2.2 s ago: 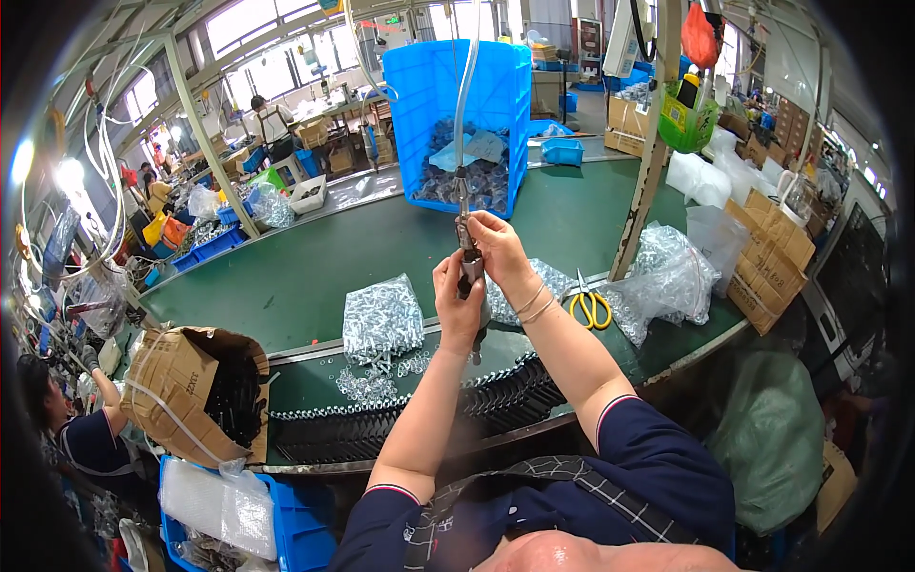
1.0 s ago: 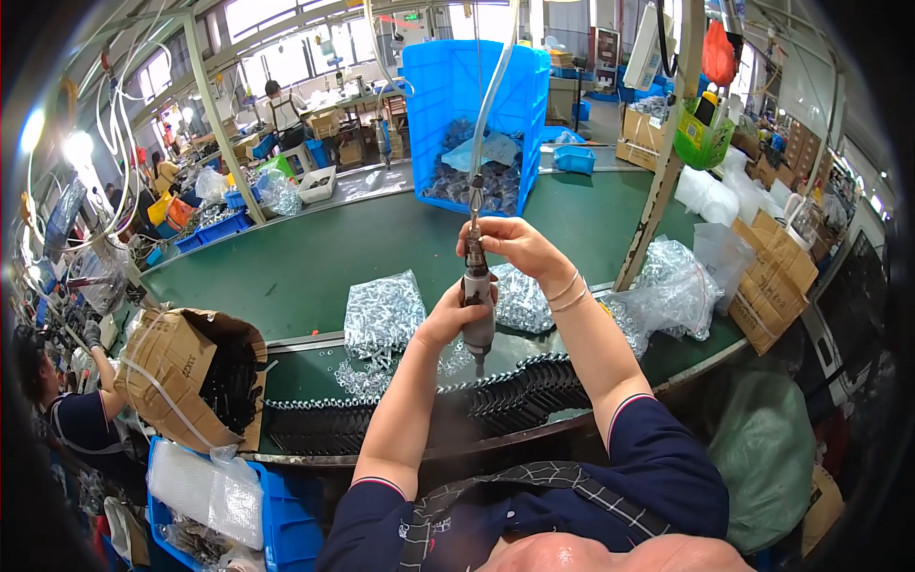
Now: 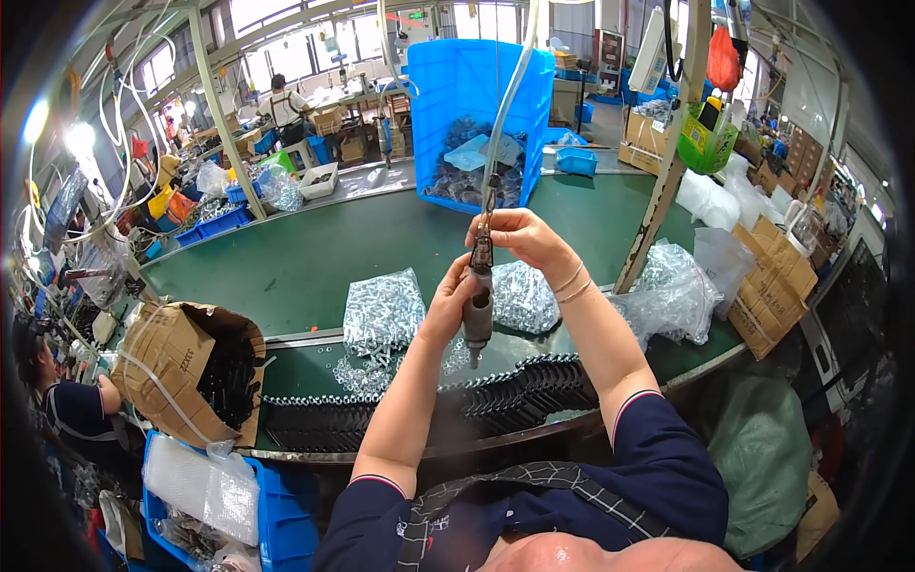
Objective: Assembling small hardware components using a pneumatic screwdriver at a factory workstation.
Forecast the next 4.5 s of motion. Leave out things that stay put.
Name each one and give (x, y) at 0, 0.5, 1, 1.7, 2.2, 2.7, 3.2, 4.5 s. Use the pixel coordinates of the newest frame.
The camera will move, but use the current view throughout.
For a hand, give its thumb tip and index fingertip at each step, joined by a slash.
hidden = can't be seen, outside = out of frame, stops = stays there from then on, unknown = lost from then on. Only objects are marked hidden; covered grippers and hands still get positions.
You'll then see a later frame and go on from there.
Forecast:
grey pneumatic screwdriver: (479, 302) (479, 306) (474, 298) (435, 295) (429, 306) (438, 307) (453, 274) (413, 263)
translucent air hose: (506, 100) (502, 93) (495, 87) (457, 75) (475, 75) (530, 82) (504, 67) (508, 52)
left hand: (474, 275)/(478, 255) (469, 275)/(479, 257) (476, 274)/(476, 251) (430, 253)/(451, 233) (438, 250)/(460, 236) (472, 312)/(471, 281) (479, 276)/(474, 244) (425, 285)/(420, 240)
right hand: (493, 236)/(472, 227) (489, 240)/(474, 226) (488, 235)/(478, 225) (490, 191)/(462, 177) (483, 214)/(456, 199) (494, 227)/(493, 218) (487, 191)/(485, 182) (492, 218)/(491, 192)

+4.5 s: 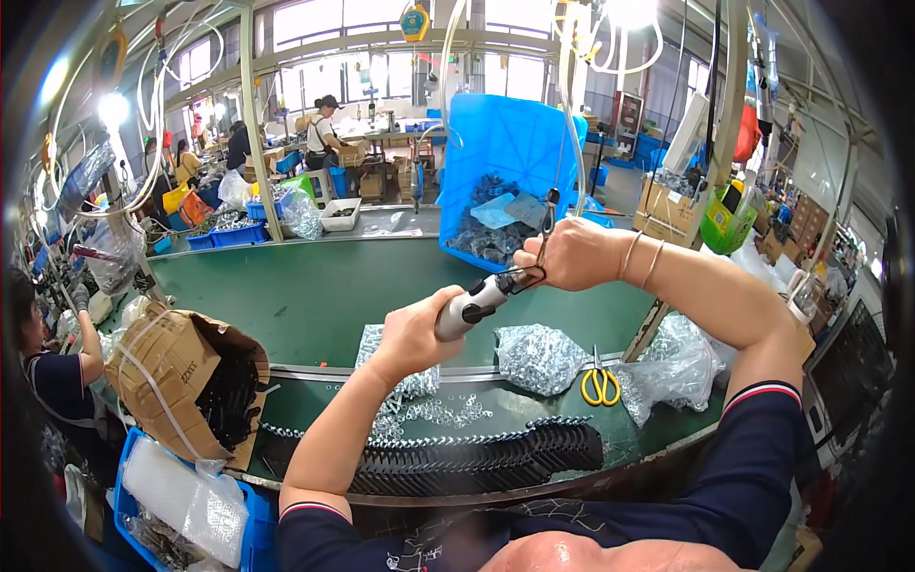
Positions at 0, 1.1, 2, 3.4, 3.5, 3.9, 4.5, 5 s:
grey pneumatic screwdriver: (452, 320) (475, 340) (483, 349) (481, 345) (482, 346) (484, 345) (488, 357) (494, 370)
translucent air hose: (572, 129) (565, 140) (550, 127) (521, 133) (521, 133) (521, 133) (522, 135) (521, 142)
left hand: (459, 342)/(460, 299) (495, 359)/(492, 318) (502, 350)/(502, 295) (501, 343)/(481, 305) (503, 344)/(482, 304) (505, 346)/(486, 305) (506, 354)/(492, 311) (509, 369)/(501, 320)
right hand: (535, 287)/(537, 262) (542, 281)/(539, 270) (528, 306)/(536, 282) (537, 264)/(529, 225) (528, 288)/(517, 252) (530, 274)/(521, 240) (513, 289)/(500, 274) (511, 279)/(517, 271)

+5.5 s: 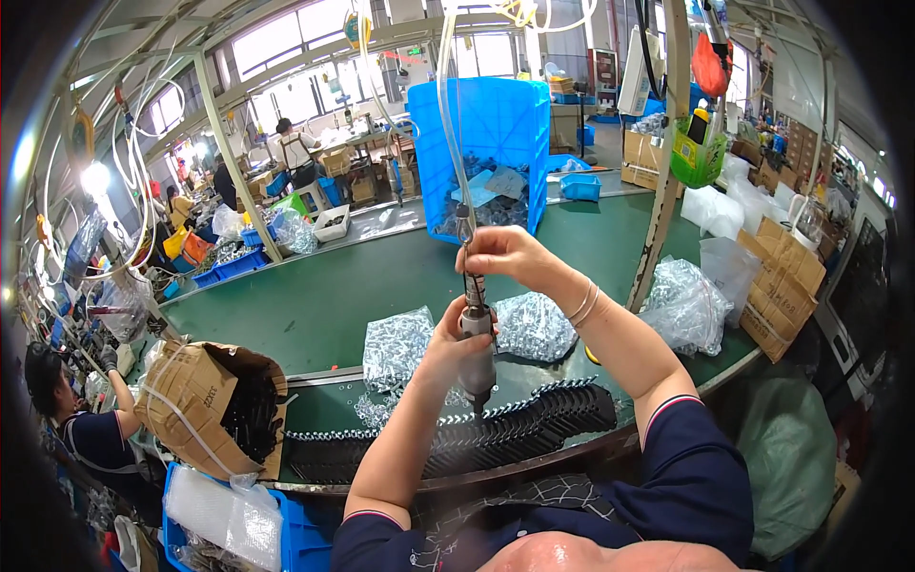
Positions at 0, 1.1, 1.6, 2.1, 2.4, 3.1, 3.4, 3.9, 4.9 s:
grey pneumatic screwdriver: (476, 343) (457, 334) (431, 343) (369, 274) (436, 255) (427, 300) (433, 298) (414, 303) (434, 307)
translucent air hose: (446, 122) (453, 126) (481, 156) (401, 96) (431, 69) (483, 78) (498, 88) (495, 92) (488, 97)
left hand: (490, 340)/(481, 295) (481, 332)/(458, 296) (453, 338)/(435, 295) (390, 271)/(378, 226) (454, 246)/(441, 198) (460, 266)/(447, 218) (468, 266)/(460, 219) (450, 286)/(452, 227) (454, 344)/(462, 303)
right hand: (468, 258)/(465, 250) (479, 261)/(470, 245) (492, 155)/(473, 153) (422, 121)/(473, 114) (389, 97)/(420, 102) (462, 175)/(453, 178) (489, 199)/(490, 192) (472, 245)/(487, 207) (483, 249)/(502, 212)

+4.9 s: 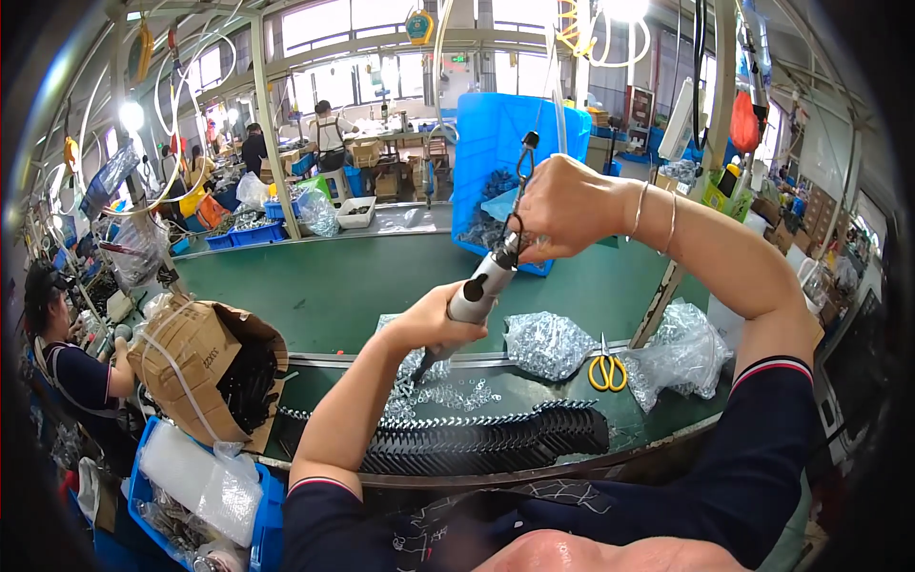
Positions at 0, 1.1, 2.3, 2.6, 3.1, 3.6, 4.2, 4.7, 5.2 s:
grey pneumatic screwdriver: (470, 306) (402, 168) (414, 193) (440, 229) (440, 253) (435, 286) (455, 305) (458, 323) (446, 313)
translucent air hose: (559, 122) (567, 84) (575, 92) (581, 100) (593, 104) (584, 114) (597, 125) (581, 140) (581, 140)
left hand: (482, 345)/(494, 308) (375, 166)/(391, 134) (403, 210)/(410, 168) (435, 254)/(436, 213) (439, 288)/(441, 250) (429, 318)/(451, 305) (436, 343)/(489, 318) (453, 365)/(484, 327) (476, 330)/(448, 299)
right hand: (529, 259)/(551, 228) (502, 170)/(505, 169) (509, 190)/(528, 180) (525, 216)/(552, 197) (542, 226)/(568, 201) (536, 255)/(559, 227) (549, 279)/(572, 245) (541, 289)/(559, 260) (535, 281)/(549, 256)

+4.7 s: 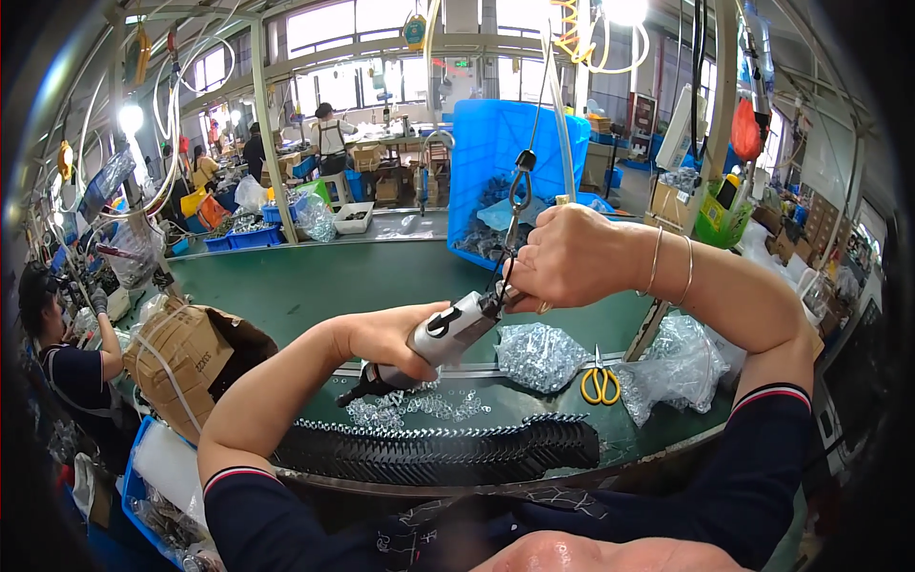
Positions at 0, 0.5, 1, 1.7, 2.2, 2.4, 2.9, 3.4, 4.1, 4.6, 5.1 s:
grey pneumatic screwdriver: (436, 339) (424, 329) (429, 325) (416, 307) (448, 314) (446, 309) (449, 312) (470, 315) (491, 327) (515, 348) (514, 360)
translucent air hose: (566, 150) (565, 150) (572, 152) (536, 132) (571, 141) (592, 131) (618, 136) (641, 148) (624, 154) (626, 167) (633, 179)
left hand: (431, 381)/(466, 342) (454, 347)/(427, 315) (454, 344)/(427, 316) (439, 314)/(426, 252) (472, 309)/(452, 258) (471, 304)/(449, 256) (471, 314)/(452, 266) (490, 321)/(474, 272) (512, 328)/(491, 293) (533, 349)/(524, 313) (532, 365)/(528, 332)
right hand: (522, 306)/(541, 276) (515, 298)/(529, 273) (512, 296)/(522, 268) (518, 231)/(490, 220) (557, 190)/(507, 185) (584, 169)/(544, 169) (617, 172)/(580, 156) (529, 249)/(517, 238) (529, 255)/(520, 246) (537, 293)/(525, 272) (537, 311)/(527, 290)

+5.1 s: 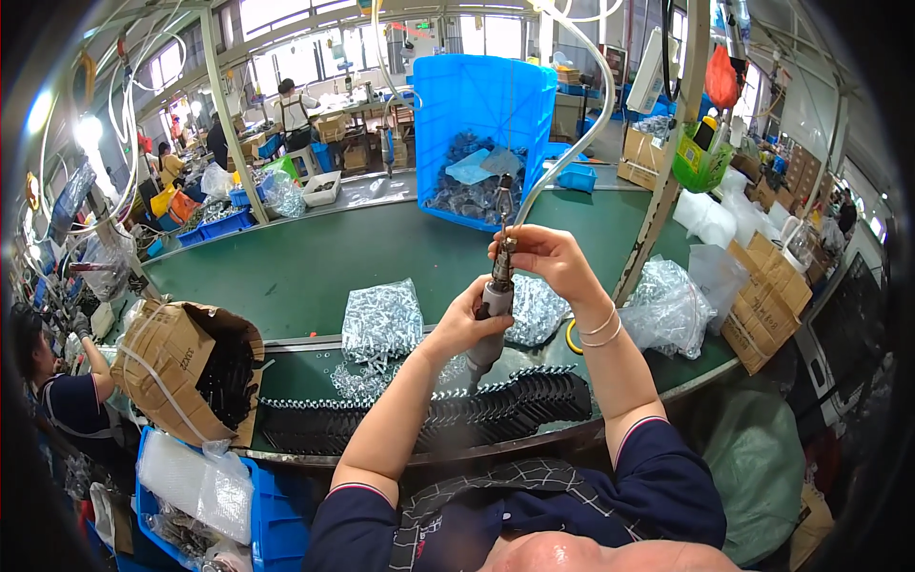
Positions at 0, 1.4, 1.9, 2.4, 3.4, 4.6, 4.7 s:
grey pneumatic screwdriver: (493, 315) (485, 317) (475, 302) (465, 289) (452, 290) (492, 271) (488, 268)
translucent air hose: (603, 119) (522, 107) (584, 82) (592, 87) (517, 89) (491, 32) (485, 32)
left hand: (512, 318)/(506, 284) (498, 345)/(497, 304) (486, 338)/(492, 287) (485, 315)/(463, 259) (479, 286)/(457, 236) outside outside
right hand: (512, 261)/(500, 240) (486, 246)/(493, 239) (492, 246)/(472, 227) (495, 223)/(488, 208) (464, 217)/(479, 219) (488, 225)/(488, 216) (483, 225)/(482, 217)

